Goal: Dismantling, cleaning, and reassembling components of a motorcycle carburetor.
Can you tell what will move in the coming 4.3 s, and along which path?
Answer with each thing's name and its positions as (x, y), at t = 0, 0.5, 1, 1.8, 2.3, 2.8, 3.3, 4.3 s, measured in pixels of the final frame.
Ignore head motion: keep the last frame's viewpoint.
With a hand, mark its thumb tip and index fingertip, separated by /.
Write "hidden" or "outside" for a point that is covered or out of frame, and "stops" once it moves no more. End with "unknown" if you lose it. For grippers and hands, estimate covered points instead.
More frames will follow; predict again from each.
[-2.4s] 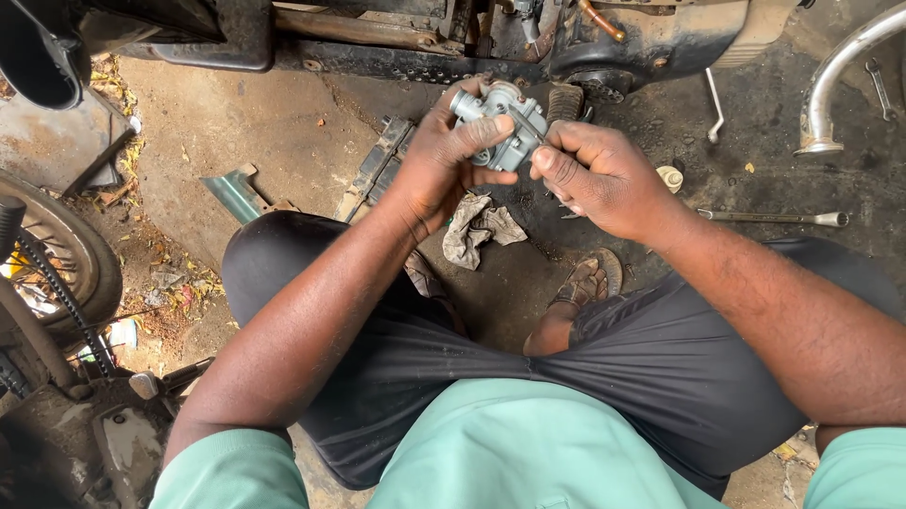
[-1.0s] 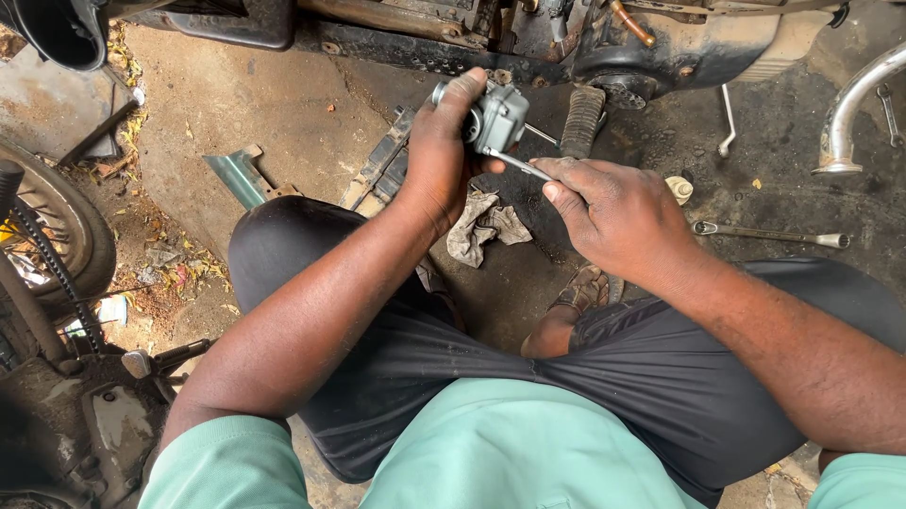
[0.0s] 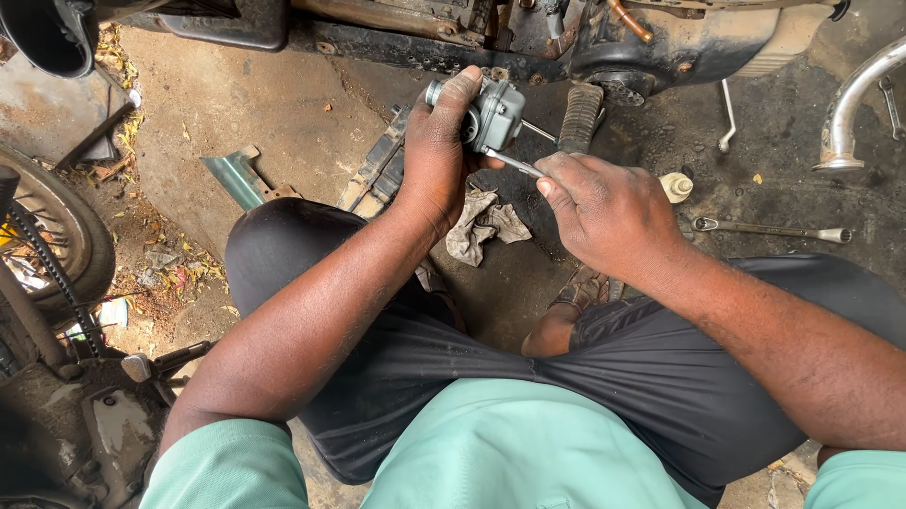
grey metal carburetor: (487, 113) (490, 115) (489, 131) (430, 79) (466, 71) (462, 84) (449, 78) (489, 137)
dark-handled screwdriver: (538, 173) (541, 174) (527, 194) (495, 255) (488, 269) (469, 256) stops
dirty off-white rag: (483, 225) (483, 225) (483, 225) (483, 225) (483, 225) (447, 232) (497, 289) (619, 190)
left hand: (468, 76)/(483, 95) (470, 77)/(484, 93) (466, 99)/(471, 109) (408, 51)/(397, 52) (429, 7)/(458, 32) outside/(496, 40) outside/(484, 8) (503, 176)/(548, 103)
right hand: (542, 188)/(543, 168) (541, 187)/(549, 181) (524, 188)/(548, 205) (476, 253)/(481, 251) (487, 248)/(479, 242) (468, 235)/(463, 227) (471, 245)/(482, 244) (692, 124)/(682, 106)

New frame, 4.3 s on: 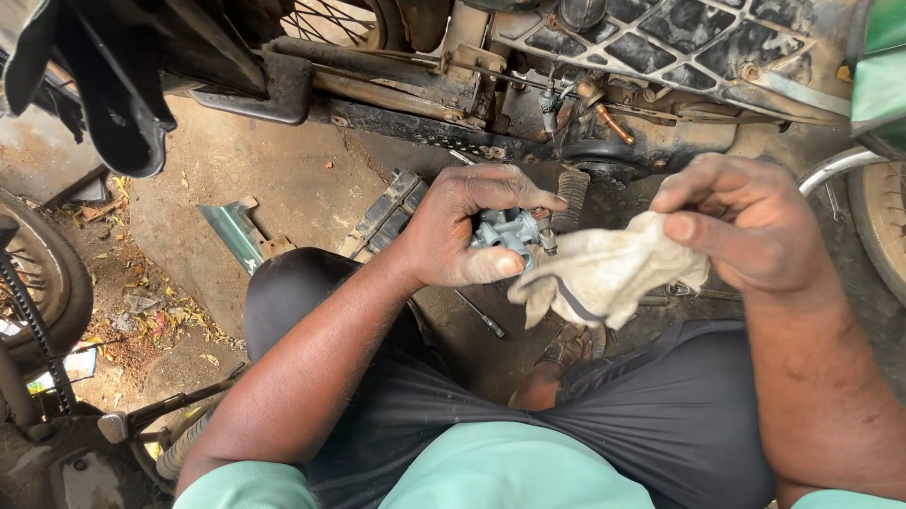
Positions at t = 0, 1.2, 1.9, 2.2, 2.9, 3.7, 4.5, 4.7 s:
grey metal carburetor: (507, 233) hidden (482, 129) (482, 127) (489, 114) (497, 130) (479, 205) (480, 212)
dirty off-white rag: (609, 269) (494, 274) stops
throttle slide with cap and needle on cable: (549, 110) (527, 104) (526, 98) (516, 82) (536, 107) (547, 155) (548, 151) (551, 149)
left hand: (522, 272)/(553, 204) (488, 111)/(467, 52) (486, 123)/(474, 82) (487, 125)/(477, 91) (487, 98)/(476, 81) (486, 100)/(475, 79) (498, 180)/(508, 186) (502, 198)/(514, 202)
right hand: (670, 226)/(661, 210) (517, 131)/(536, 98) (508, 146)/(540, 100) (505, 125)/(504, 79) (501, 141)/(537, 110) (545, 155)/(541, 136) (548, 165)/(554, 124) (549, 159)/(551, 134)

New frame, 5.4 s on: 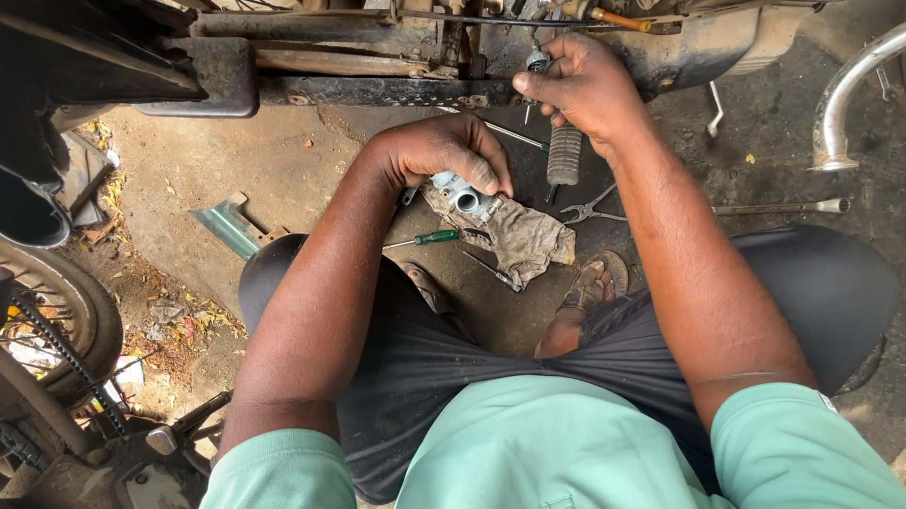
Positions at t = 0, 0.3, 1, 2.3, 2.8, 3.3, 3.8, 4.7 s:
grey metal carburetor: (463, 195) (463, 166) (475, 133) (483, 125) (484, 121) (492, 121) (494, 114) (496, 80)
throttle slide with cap and needle on cable: (535, 73) (528, 74) (518, 71) (514, 70) (516, 67) (522, 61) (511, 61) (497, 30)
left hand: (492, 194)/(510, 187) (495, 155)/(497, 158) (472, 78)/(486, 116) (477, 72)/(493, 95) (477, 71)/(492, 96) (479, 71)/(502, 96) (474, 55)/(497, 89) (465, 33)/(497, 48)
right hand: (521, 84)/(537, 53) (535, 69)/(526, 58) (524, 74)/(522, 55) (515, 77)/(514, 59) (521, 69)/(516, 53) (519, 70)/(517, 50) (535, 54)/(514, 45) (516, 22)/(493, 20)

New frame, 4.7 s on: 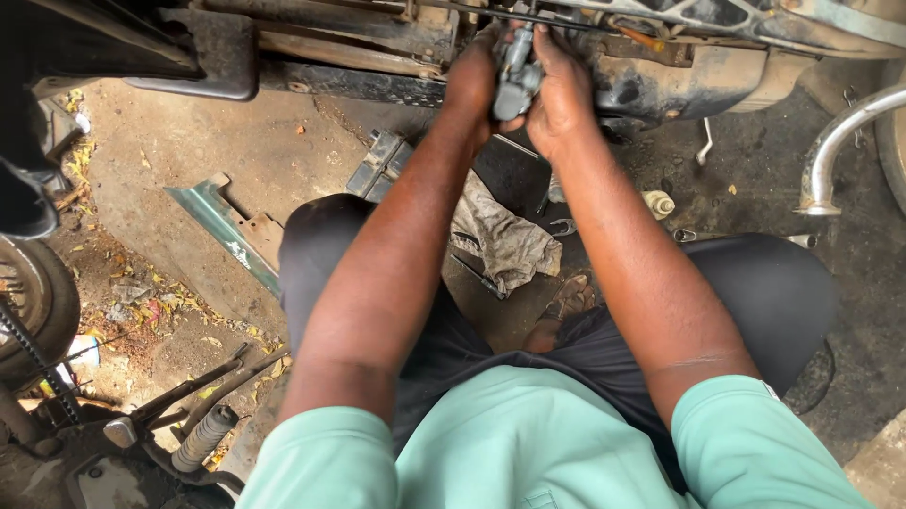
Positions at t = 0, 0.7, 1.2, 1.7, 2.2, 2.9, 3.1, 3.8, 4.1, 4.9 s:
grey metal carburetor: (517, 82) (518, 76) (526, 77) (526, 78) (522, 82) (521, 88) (522, 89) (515, 102) (509, 103) (506, 97)
left hand: (491, 30)/(519, 49) (482, 27)/(503, 52) (492, 22)/(512, 49) (493, 23)/(517, 47) (492, 25)/(511, 50) (494, 26)/(513, 52) (492, 30)/(514, 54) (503, 37)/(517, 51) (490, 51)/(484, 64) (489, 33)/(499, 54)
right hand: (546, 26)/(520, 21) (538, 31)/(517, 19) (540, 32)/(528, 22) (548, 35)/(531, 30) (538, 28)/(523, 22) (525, 36)/(523, 38) (527, 39)/(518, 35) (530, 42)/(517, 46) (526, 40)/(513, 45) (515, 46)/(506, 48)

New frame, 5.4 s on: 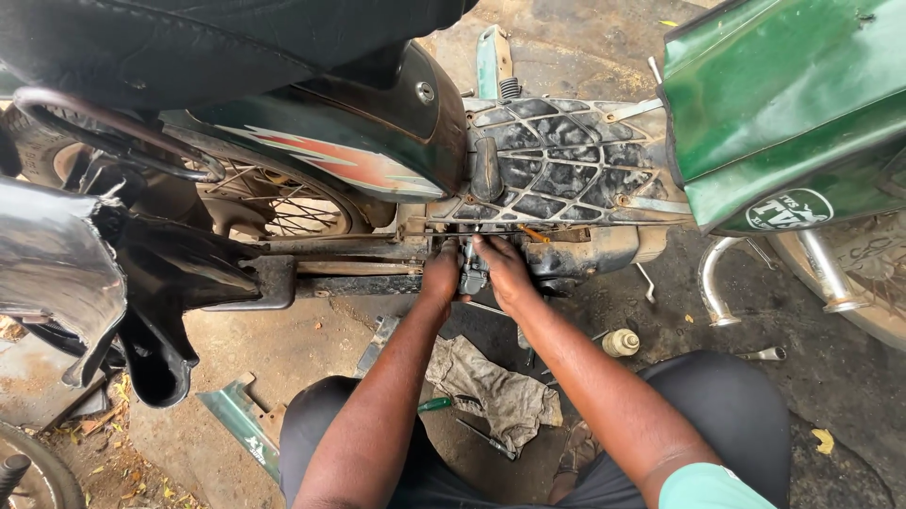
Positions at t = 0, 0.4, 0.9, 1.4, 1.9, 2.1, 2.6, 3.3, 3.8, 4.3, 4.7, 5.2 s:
left hand: (453, 239)/(465, 254) (453, 239)/(464, 250) (452, 243)/(465, 255) (451, 245)/(465, 259) (449, 245)/(463, 259) (444, 247)/(457, 262) (443, 247)/(451, 252) (437, 247)/(447, 253) (441, 247)/(452, 258) (477, 263)/(465, 261) (482, 280)/(465, 270) (478, 268)/(471, 254)
right hand: (477, 238)/(471, 237) (477, 238)/(467, 239) (474, 243)/(467, 245) (475, 242)/(467, 240) (478, 243)/(466, 243) (467, 247)/(463, 242) (470, 245)/(459, 241) (469, 246)/(456, 242) (463, 248)/(455, 247) (477, 243)/(456, 247) (470, 247)/(459, 250) (494, 240)/(474, 243)

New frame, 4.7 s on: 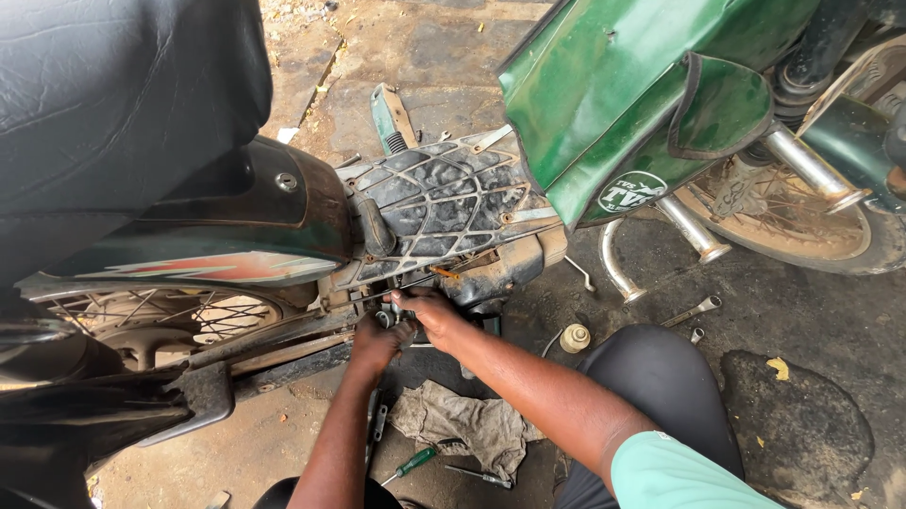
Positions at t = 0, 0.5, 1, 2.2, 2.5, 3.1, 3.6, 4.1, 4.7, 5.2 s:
grey metal carburetor: (398, 322) (399, 309) (400, 304) (400, 313) (396, 314) (409, 309) (420, 317) (415, 316) (414, 303) (407, 305)
throttle slide with cap and needle on cable: hidden hidden (397, 284) (405, 281) (405, 281) (409, 285) (407, 285) (402, 287) (374, 302) hidden
left hand: (413, 323)/(399, 316) (406, 312)/(399, 300) (412, 309)/(393, 296) (392, 313)/(394, 296) (376, 303)/(400, 309) (418, 324)/(403, 300) (420, 326)/(403, 307) (424, 320)/(407, 295) (422, 311)/(402, 290) (419, 318)/(386, 295)
right hand: (393, 295)/(386, 300) (408, 283)/(394, 290) (402, 282)/(390, 285) (417, 273)/(409, 266) (414, 275)/(407, 265) (414, 278)/(401, 269) (405, 288)/(398, 279) (401, 284)/(393, 279) (385, 309)/(385, 290) (397, 269)/(399, 259)

